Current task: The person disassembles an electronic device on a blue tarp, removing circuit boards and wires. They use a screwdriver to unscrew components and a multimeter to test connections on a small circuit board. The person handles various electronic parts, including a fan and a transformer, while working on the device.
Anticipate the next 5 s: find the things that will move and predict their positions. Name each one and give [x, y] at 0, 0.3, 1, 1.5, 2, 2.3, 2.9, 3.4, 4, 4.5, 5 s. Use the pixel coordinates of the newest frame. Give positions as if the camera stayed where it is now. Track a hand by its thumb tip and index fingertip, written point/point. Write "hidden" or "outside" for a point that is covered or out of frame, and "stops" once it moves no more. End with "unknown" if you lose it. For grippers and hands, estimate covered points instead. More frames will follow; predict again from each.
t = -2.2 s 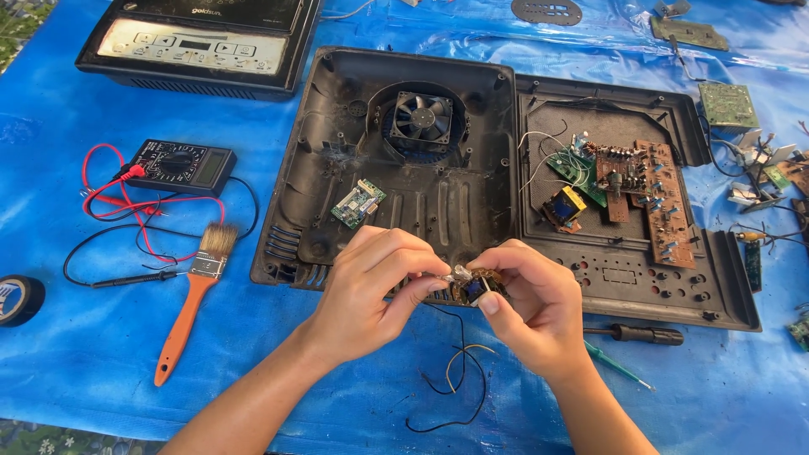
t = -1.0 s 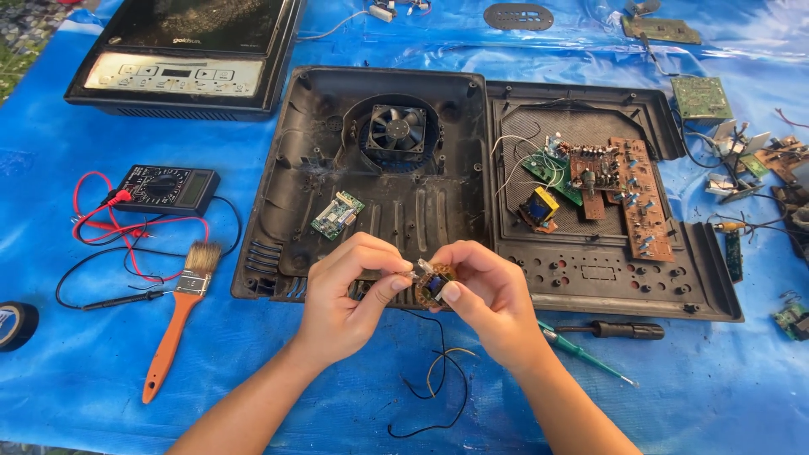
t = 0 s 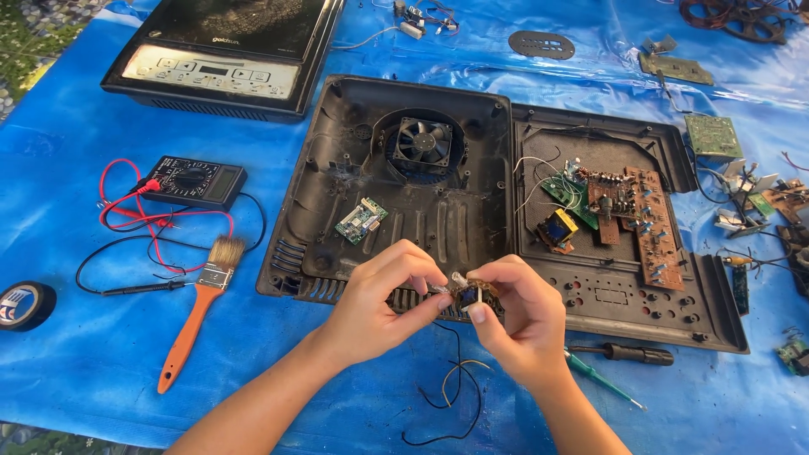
small round circuit board with blue transformer: [473, 296] [472, 300] [493, 302] [499, 290] [508, 283] [500, 280] [500, 272] [500, 274] [503, 275] [503, 281] [506, 274]
left hand: [448, 299]/[444, 284] [447, 299]/[444, 289] [462, 294]/[464, 287] [471, 287]/[466, 276] [479, 276]/[474, 268] [474, 269]/[477, 260] [469, 270]/[476, 260] [469, 272]/[477, 264] [476, 272]/[480, 265] stops
right hand: [475, 304]/[471, 279] [470, 308]/[470, 284] [478, 293]/[476, 283] [484, 283]/[491, 250] [499, 280]/[495, 261] [474, 292]/[491, 254] [480, 282]/[508, 242] [477, 280]/[501, 247] [477, 280]/[496, 252] [482, 286]/[503, 254] [483, 283]/[507, 242]

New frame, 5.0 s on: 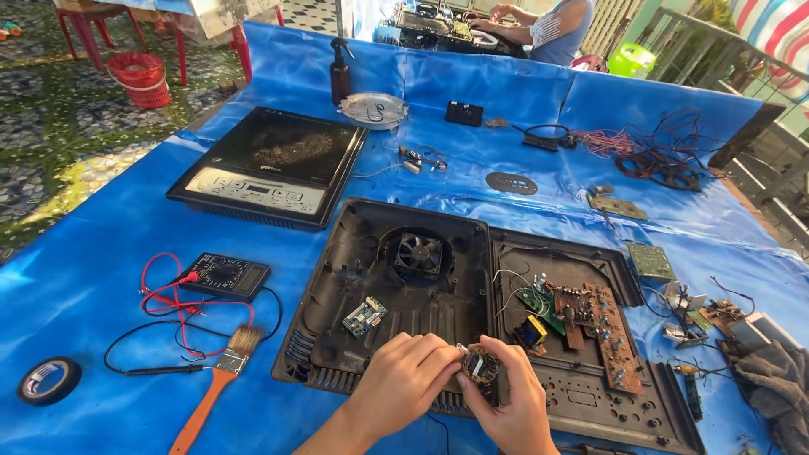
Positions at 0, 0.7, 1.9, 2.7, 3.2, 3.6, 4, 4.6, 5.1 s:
left hand: [458, 364]/[459, 353] [453, 357]/[455, 348] [456, 363]/[457, 353] [464, 375]/[458, 333] [449, 364]/[456, 330] [447, 361]/[448, 318] [447, 356]/[446, 314] [458, 363]/[457, 361] [456, 360]/[451, 369]
right hand: [462, 376]/[481, 339] [456, 377]/[476, 342] [458, 378]/[476, 342] [464, 377]/[479, 344] [460, 378]/[479, 346] [455, 379]/[477, 348] [447, 384]/[474, 352] stops

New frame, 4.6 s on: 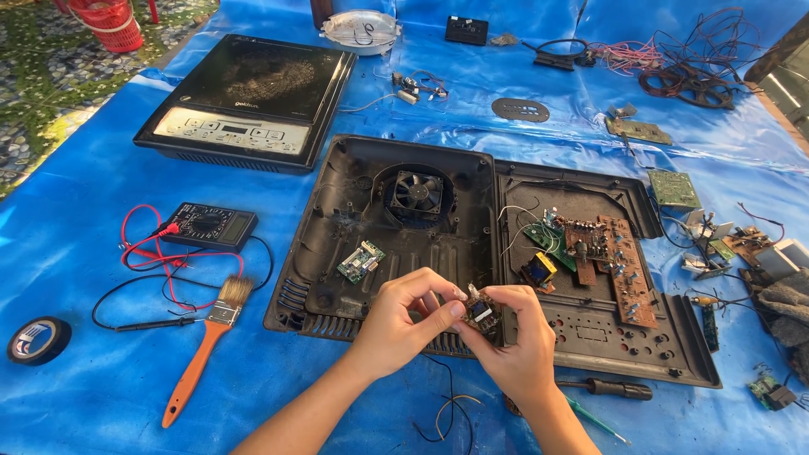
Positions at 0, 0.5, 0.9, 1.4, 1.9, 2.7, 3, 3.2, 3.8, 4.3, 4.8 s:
left hand: [463, 306]/[462, 304] [461, 302]/[456, 311] [461, 302]/[458, 310] [458, 301]/[456, 310] [448, 302]/[447, 313] [453, 297]/[457, 307] [456, 297]/[457, 305] [458, 297]/[456, 308] [456, 302]/[454, 310] [457, 300]/[459, 302] [461, 299]/[464, 298]
right hand: [457, 322]/[489, 294] [451, 325]/[483, 297] [453, 324]/[483, 297] [454, 323]/[482, 298] [455, 322]/[491, 294] [451, 324]/[484, 296] [448, 328]/[481, 299] [450, 329]/[483, 302] [458, 320]/[482, 289] [458, 316]/[476, 281] [461, 317]/[484, 283]

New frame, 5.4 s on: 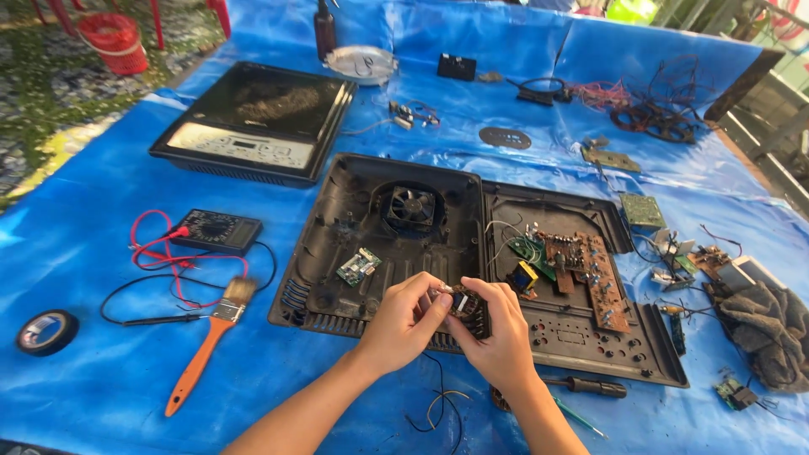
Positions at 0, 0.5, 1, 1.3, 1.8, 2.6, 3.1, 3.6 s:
small round circuit board with blue transformer: [463, 302] [464, 302] [469, 304] [483, 293] [469, 284] [521, 311] [542, 325] [536, 321]
left hand: [451, 298]/[450, 302] [450, 301]/[453, 298] [451, 304]/[456, 311] [451, 287]/[460, 291] [458, 327]/[453, 284] outside [302, 398]/[300, 393] [242, 399]/[244, 403]
right hand: [448, 316]/[465, 282] [450, 313]/[467, 284] [451, 313]/[473, 288] [460, 306]/[489, 280] [465, 315]/[473, 282] [506, 313]/[522, 295] [525, 328]/[541, 310] [515, 327]/[536, 304]

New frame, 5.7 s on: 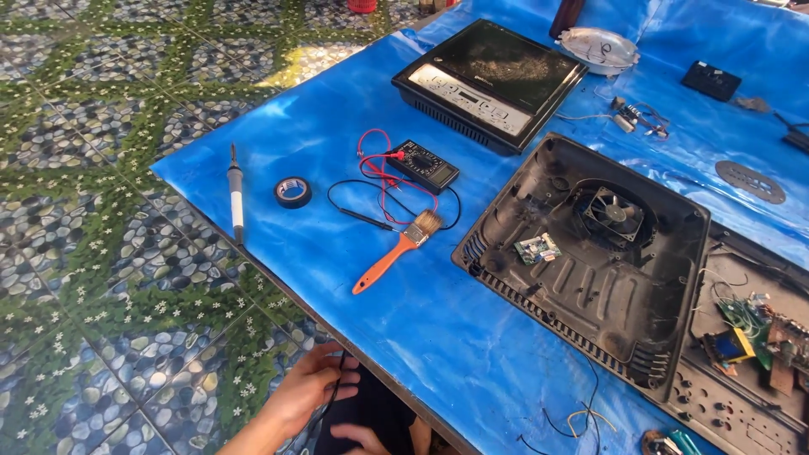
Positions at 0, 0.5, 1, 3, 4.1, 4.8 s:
small round circuit board with blue transformer: hidden [294, 447] [307, 431] hidden [694, 341] [664, 337]
black power cord: [338, 377] [281, 416] [227, 453] [273, 293] hidden hidden
left hand: [336, 370]/[344, 347] [275, 350]/[289, 333] outside [278, 307]/[278, 281] [686, 334]/[701, 316] [650, 333]/[658, 316]

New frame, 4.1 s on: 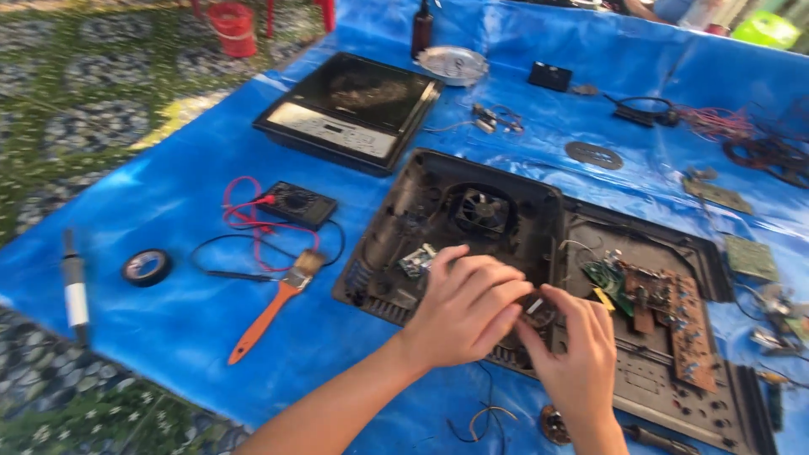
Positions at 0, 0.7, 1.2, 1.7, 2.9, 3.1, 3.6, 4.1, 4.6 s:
small round circuit board with blue transformer: [537, 308] [522, 311] [515, 314] [504, 327] [504, 331] stops
black multimeter with test leads: [297, 205] [297, 205] [297, 205] hidden [231, 193] [228, 193] [230, 190] [245, 163] [265, 133]
left hand: [517, 307]/[528, 287] [507, 312]/[510, 293] [495, 299]/[498, 299] [320, 164]/[335, 151] [225, 178]/[213, 181] [229, 194]/[214, 200] [222, 189]/[227, 187] [264, 186]/[233, 148] [285, 151]/[236, 103]
right hand: [522, 317]/[546, 291] [510, 324]/[533, 295] [501, 329]/[524, 299] [491, 345]/[506, 307] [489, 346]/[502, 311] stops

